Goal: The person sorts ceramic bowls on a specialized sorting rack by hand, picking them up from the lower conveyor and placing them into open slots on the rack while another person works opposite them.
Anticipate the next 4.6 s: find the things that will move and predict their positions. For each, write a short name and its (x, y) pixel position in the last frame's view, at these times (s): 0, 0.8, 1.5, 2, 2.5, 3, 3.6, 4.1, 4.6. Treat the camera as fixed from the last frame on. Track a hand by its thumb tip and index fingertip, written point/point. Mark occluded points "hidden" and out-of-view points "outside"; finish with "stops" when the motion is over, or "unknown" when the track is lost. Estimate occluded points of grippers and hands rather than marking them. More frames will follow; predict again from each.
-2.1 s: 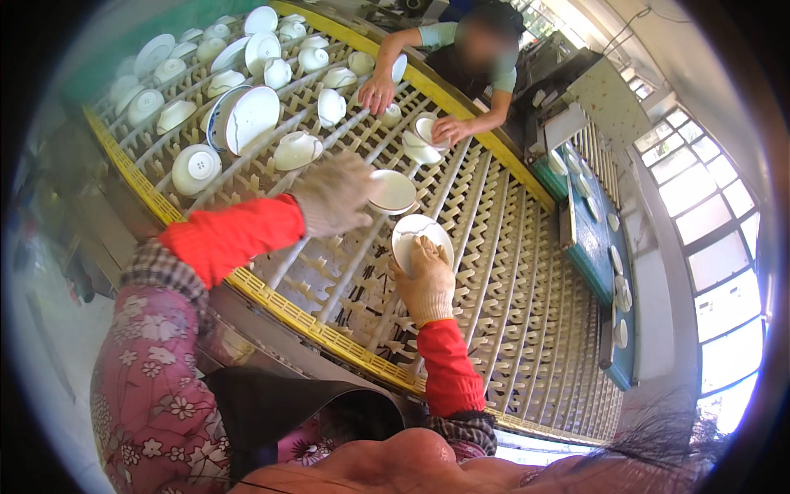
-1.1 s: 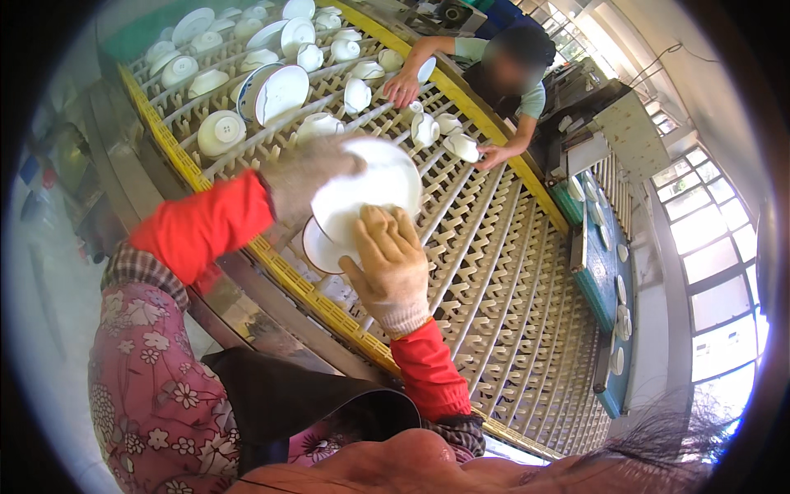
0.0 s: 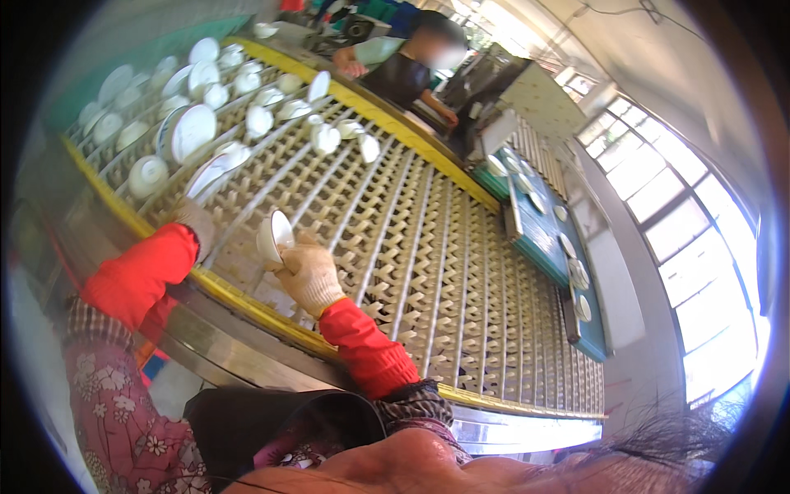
white ceramic plate: (217, 170) (193, 175) (197, 173) (183, 185) stops
white ceramic bowl: (275, 237) (285, 230) (282, 230) (317, 241) (285, 283) (217, 207) stops
left hand: (201, 252)/(196, 249) (175, 240)/(169, 240) (192, 194)/(184, 186) (229, 275)/(217, 254) (298, 286)/(298, 278) (263, 251)/(253, 246) (260, 251)/(246, 252) (408, 346)/(401, 340) (351, 294)/(349, 288)
right hand: (273, 284)/(278, 275) (276, 265)/(287, 273) (281, 250)/(282, 261) (331, 241)/(314, 247) (316, 283)/(308, 278) (452, 345)/(441, 346) (427, 339)/(421, 340) (418, 343)/(409, 345) (489, 349)/(476, 351)

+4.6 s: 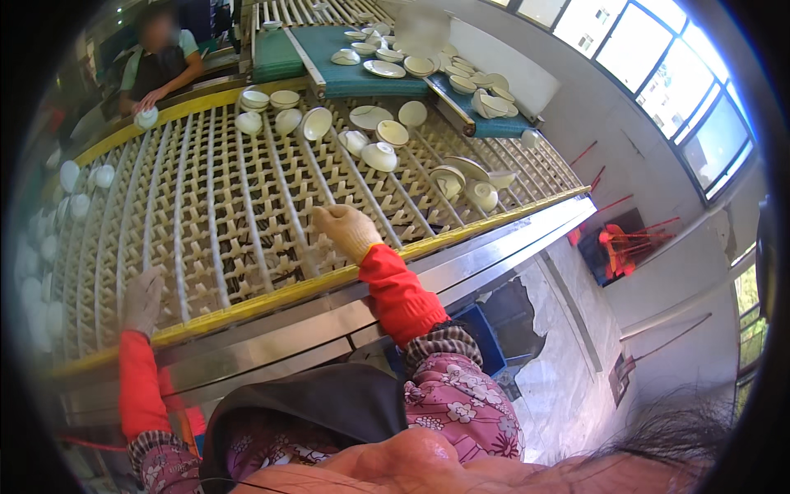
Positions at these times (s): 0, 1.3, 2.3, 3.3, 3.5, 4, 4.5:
white ceramic plate: (467, 169) (306, 235) (141, 263) stops
white ceramic bowl: (447, 182) (447, 182) (446, 171) (177, 216) stops
white ceramic bowl: hidden hidden hidden hidden hidden (379, 150) (344, 229)
left hand: (154, 292)/(157, 287) (269, 258)/(276, 261) (187, 239)/(166, 227) (211, 265)/(192, 248) (222, 253)/(207, 252) (301, 241)/(281, 230) (351, 268)/(339, 258)
right hand: (313, 227)/(315, 237) (310, 244)/(311, 248) (461, 180)/(458, 172) (375, 207)/(380, 197) (389, 184)/(394, 173) (378, 176)/(382, 179) (355, 235)/(346, 230)

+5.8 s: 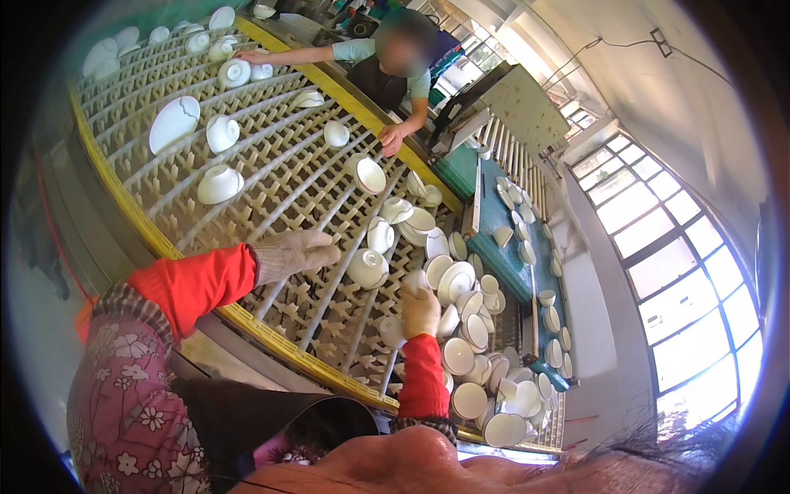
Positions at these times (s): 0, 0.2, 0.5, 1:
white ceramic bowl: (416, 284) (332, 270) (299, 182) (260, 152)
left hand: (336, 267)/(330, 267) (338, 273)/(341, 281) (294, 183)/(307, 174) (250, 210)/(250, 209)
right hand: (400, 303)/(400, 311) (327, 314)/(336, 306) (363, 312)/(366, 298) (413, 311)/(417, 310)

